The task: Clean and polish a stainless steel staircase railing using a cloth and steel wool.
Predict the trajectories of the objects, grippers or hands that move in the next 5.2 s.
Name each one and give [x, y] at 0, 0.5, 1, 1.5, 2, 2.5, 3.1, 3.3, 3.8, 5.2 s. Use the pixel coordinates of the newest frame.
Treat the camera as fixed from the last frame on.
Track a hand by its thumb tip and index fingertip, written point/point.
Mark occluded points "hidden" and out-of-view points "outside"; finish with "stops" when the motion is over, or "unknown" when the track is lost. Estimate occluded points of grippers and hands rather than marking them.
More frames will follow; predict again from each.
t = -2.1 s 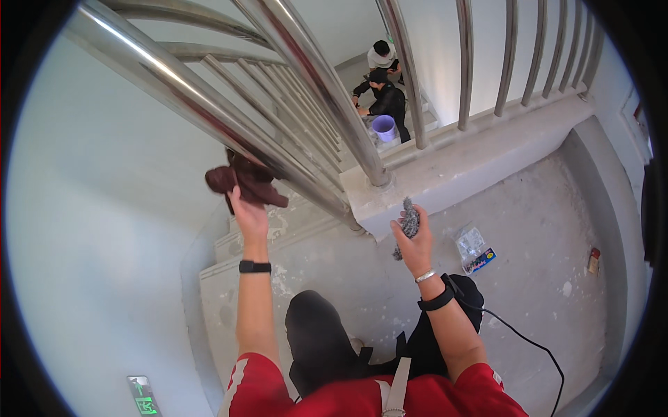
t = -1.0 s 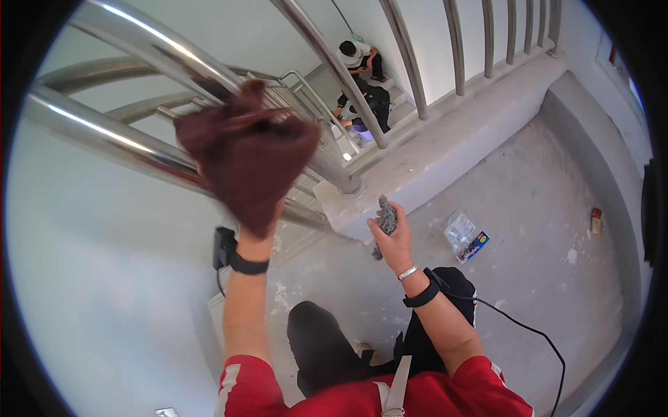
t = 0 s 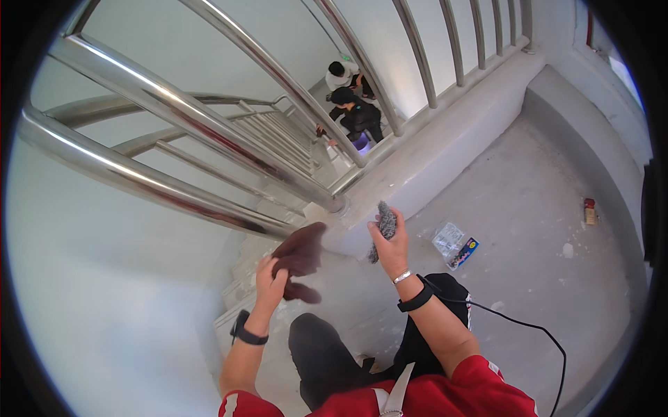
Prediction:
dark brown cloth: [300, 256] [358, 298] [370, 299] [376, 296] [375, 299] [373, 297] [377, 294] [376, 292] [377, 291] [388, 302]
gray steel wool scrubber: [384, 224] [390, 172] [402, 154] [393, 170] [398, 171] [383, 185] [350, 210] [354, 204] [366, 208] [323, 209]
left hand: [285, 271]/[285, 264] [343, 311]/[348, 305] [360, 321]/[360, 313] [367, 316]/[366, 313] [365, 320]/[364, 313] [367, 317]/[367, 309] [378, 309]/[378, 299] [379, 307]/[380, 297] [380, 305]/[380, 295] [389, 316]/[391, 307]
right hand: [370, 225]/[386, 210] [394, 156]/[397, 146] [409, 149]/[401, 134] [397, 163]/[395, 145] [397, 161]/[406, 150] [383, 175]/[387, 177] [362, 217]/[349, 207] [366, 212]/[351, 204] [376, 214]/[368, 207] [318, 198]/[317, 187]

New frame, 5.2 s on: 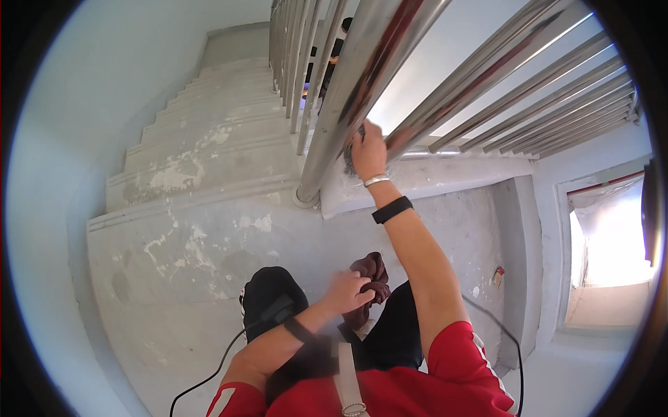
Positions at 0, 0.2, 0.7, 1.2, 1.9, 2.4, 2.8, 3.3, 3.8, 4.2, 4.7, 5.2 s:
dark brown cloth: [371, 279] [366, 279] [369, 288] [366, 274] [365, 278] [363, 275] [382, 88] [488, 12] [478, 9] stops
gray steel wool scrubber: [352, 152] [366, 177] [410, 157] [445, 180] [437, 163] [401, 159] [437, 155] [434, 150] [440, 153] [466, 167] hidden hidden
left hand: [373, 295]/[368, 285] [370, 292]/[367, 283] [368, 299]/[366, 289] [363, 283]/[357, 274] [364, 284]/[357, 277] [358, 283]/[353, 273] [378, 115]/[350, 87] [513, 21]/outside [505, 16]/outside [501, 15]/outside [503, 10]/outside [504, 11]/outside
right hand: [357, 138]/[362, 127] [370, 181]/[371, 164] [416, 154]/[424, 141] [450, 179]/[453, 167] [445, 158]/[449, 153] [408, 157]/[410, 156] [451, 155]/[445, 154] [453, 143]/[450, 153] [456, 147]/[445, 154] [474, 159]/[478, 164] [453, 146]/[452, 143] [451, 142]/[450, 141]

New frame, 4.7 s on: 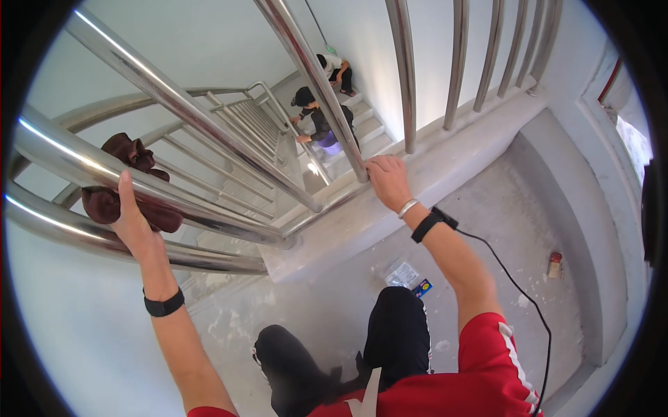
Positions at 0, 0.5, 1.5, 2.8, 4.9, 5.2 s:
gray steel wool scrubber: hidden hidden hidden [399, 195] [363, 191] [334, 204]
left hand: [126, 171]/[105, 170] [126, 171]/[108, 169] [130, 168]/[110, 168] [136, 161]/[121, 163] [132, 166]/[116, 159] [136, 163]/[118, 169]
right hand: [375, 169]/[372, 167] [372, 166]/[369, 166] [377, 174]/[373, 169] [394, 180]/[404, 172] [365, 193]/[366, 188] [336, 203]/[336, 199]

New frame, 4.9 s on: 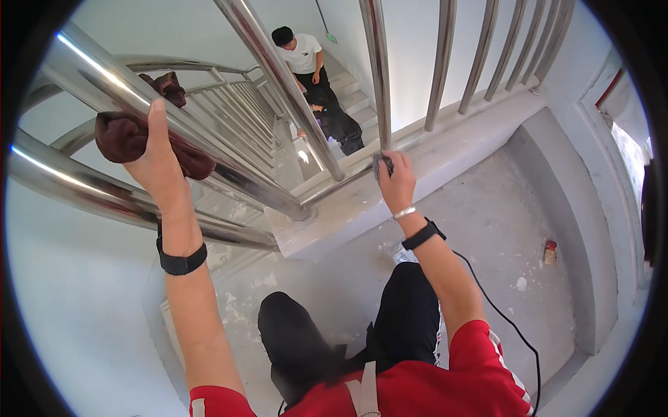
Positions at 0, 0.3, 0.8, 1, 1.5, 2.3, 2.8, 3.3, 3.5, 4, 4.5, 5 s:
dark brown cloth: [144, 133] [148, 130] [147, 131] [145, 130] [152, 122] [154, 120] [149, 129] [141, 139] [151, 135] stops
gray steel wool scrubber: [382, 166] [351, 178] [352, 178] [348, 211] [372, 190] [316, 201] [354, 210] [359, 187] [421, 159] [416, 155] [427, 151] [424, 156]
left hand: [160, 103]/[137, 98] [166, 100]/[139, 108] [170, 96]/[147, 112] [172, 97]/[149, 110] [184, 94]/[147, 103] [186, 96]/[156, 110] [180, 100]/[143, 110] [167, 102]/[141, 114] [170, 98]/[147, 113] [162, 100]/[149, 111] [159, 105]/[134, 105] [158, 113]/[129, 110]
right hand: [383, 168]/[385, 163] [353, 176]/[353, 172] [353, 176]/[353, 173] [350, 209]/[349, 207] [373, 187]/[374, 183] [317, 197]/[320, 195] [352, 191]/[352, 187] [370, 175]/[375, 170] [431, 150]/[436, 148] [430, 147]/[434, 146] [442, 141]/[445, 139] [437, 144]/[438, 143]

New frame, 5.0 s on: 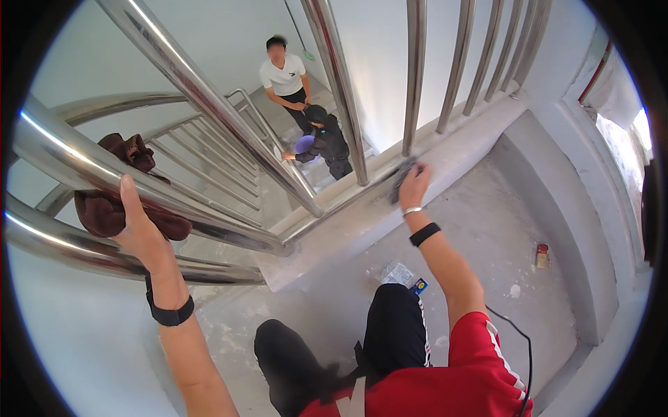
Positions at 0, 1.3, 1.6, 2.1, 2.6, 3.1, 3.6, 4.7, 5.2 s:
gray steel wool scrubber: [402, 178] [406, 179] [418, 164] [408, 180] [390, 193] [435, 165] [434, 183] [433, 152] [373, 199]
left hand: [125, 179]/[99, 175] [130, 174]/[108, 169] [131, 174]/[110, 169] [129, 176]/[101, 169] [129, 173]/[98, 170] [131, 171]/[112, 167] [131, 174]/[115, 168] [123, 178]/[105, 176] [129, 172]/[102, 167]
right hand: [414, 165]/[416, 164] [410, 166]/[411, 167] [429, 147]/[432, 144] [418, 164]/[419, 161] [392, 180]/[394, 175] [437, 165]/[437, 164] [426, 164]/[425, 164] [436, 139]/[433, 133] [374, 171]/[372, 166]

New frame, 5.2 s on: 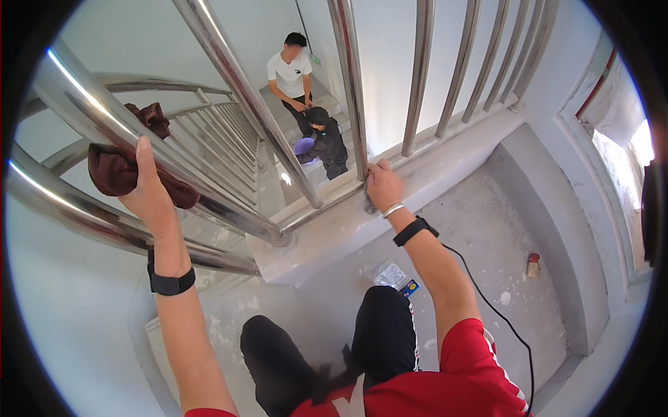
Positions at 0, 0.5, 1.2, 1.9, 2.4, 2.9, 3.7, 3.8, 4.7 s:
dark brown cloth: [127, 164] [130, 164] [131, 162] [135, 159] [137, 158] [149, 157] [152, 160] stops
gray steel wool scrubber: [369, 198] [370, 198] [375, 175] [346, 204] [264, 289] [280, 247] [278, 242] [288, 249] [314, 229]
left hand: [144, 140]/[117, 134] [153, 134]/[130, 134] [160, 133]/[136, 143] [163, 132]/[140, 143] [162, 129]/[141, 134] [166, 127]/[149, 137] [164, 131]/[127, 133] stops
right hand: [373, 171]/[371, 166] [373, 176]/[371, 172] [378, 172]/[381, 171] [341, 211]/[348, 201] [273, 288]/[271, 270] [284, 248]/[287, 244] [279, 237]/[288, 230] [289, 244]/[297, 235] [321, 230]/[317, 217]

